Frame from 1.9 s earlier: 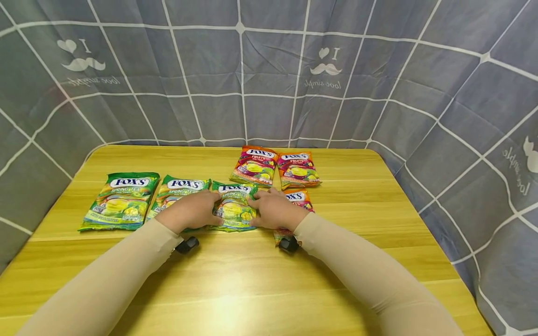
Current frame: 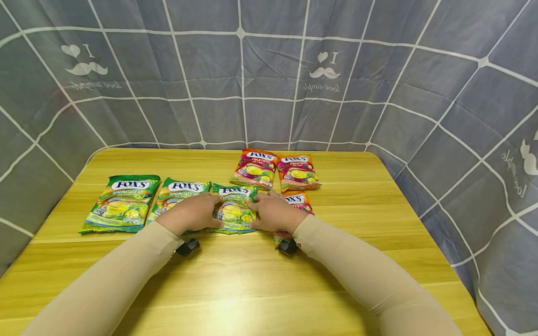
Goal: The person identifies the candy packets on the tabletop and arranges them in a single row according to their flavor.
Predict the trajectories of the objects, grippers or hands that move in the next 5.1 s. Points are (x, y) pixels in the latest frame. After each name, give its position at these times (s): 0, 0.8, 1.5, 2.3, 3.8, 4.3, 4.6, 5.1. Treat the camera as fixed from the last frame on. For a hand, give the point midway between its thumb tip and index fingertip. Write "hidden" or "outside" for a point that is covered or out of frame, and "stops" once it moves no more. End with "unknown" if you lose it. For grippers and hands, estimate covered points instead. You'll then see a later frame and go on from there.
left hand: (220, 212) (220, 212) (269, 222) (278, 220) (271, 212) stops
right hand: (244, 215) (246, 211) (293, 201) (299, 214) (291, 209) stops

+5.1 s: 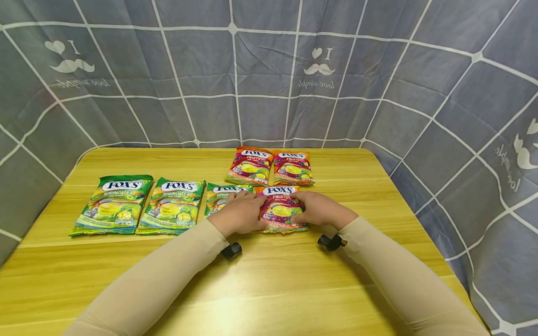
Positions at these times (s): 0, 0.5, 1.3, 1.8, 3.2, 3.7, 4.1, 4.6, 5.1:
red Fox's Fruits candy packet: (250, 166) (250, 166) (250, 166) (250, 166) (254, 165) (253, 162) (252, 156) (257, 151) (277, 156)
right hand: (287, 208) (287, 208) (287, 208) (282, 190) (257, 168) (257, 165) (257, 157) (264, 150) (286, 154)

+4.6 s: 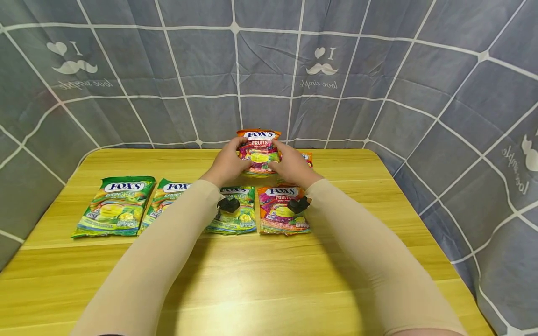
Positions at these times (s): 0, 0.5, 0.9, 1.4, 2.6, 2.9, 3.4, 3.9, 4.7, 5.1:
red Fox's Fruits candy packet: (259, 152) (279, 157) (297, 172) (321, 193) (331, 206) stops
left hand: (248, 149) (267, 152) (285, 166) (307, 186) (321, 208) stops
right hand: (266, 151) (288, 155) (308, 168) (329, 188) (338, 206) stops

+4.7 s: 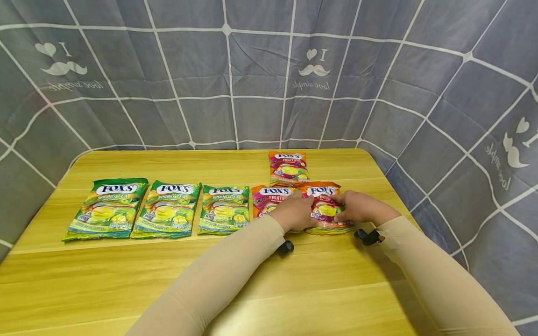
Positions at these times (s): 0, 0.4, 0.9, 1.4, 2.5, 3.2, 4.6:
left hand: (314, 210) (314, 210) (314, 210) (314, 210) (304, 191) (281, 170) (280, 171)
right hand: (329, 209) (329, 209) (329, 209) (329, 209) (330, 196) (305, 169) (295, 168)

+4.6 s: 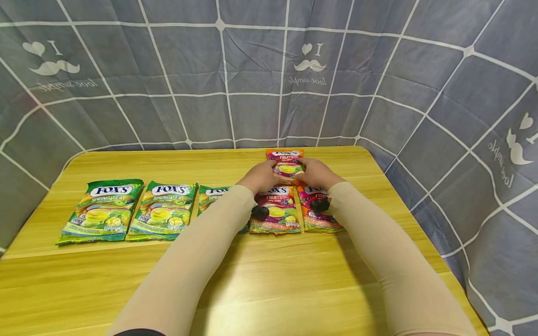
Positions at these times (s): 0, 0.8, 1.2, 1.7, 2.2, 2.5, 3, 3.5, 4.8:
red Fox's Fruits candy packet: (287, 165) (293, 157) (304, 158) (331, 168) (355, 184) (363, 194) (368, 201) stops
left hand: (277, 170) (282, 159) (293, 161) (321, 172) (343, 188) (354, 200) (357, 205) stops
right hand: (293, 167) (301, 158) (314, 158) (341, 168) (364, 184) (374, 192) (381, 198) (376, 202) (374, 203)

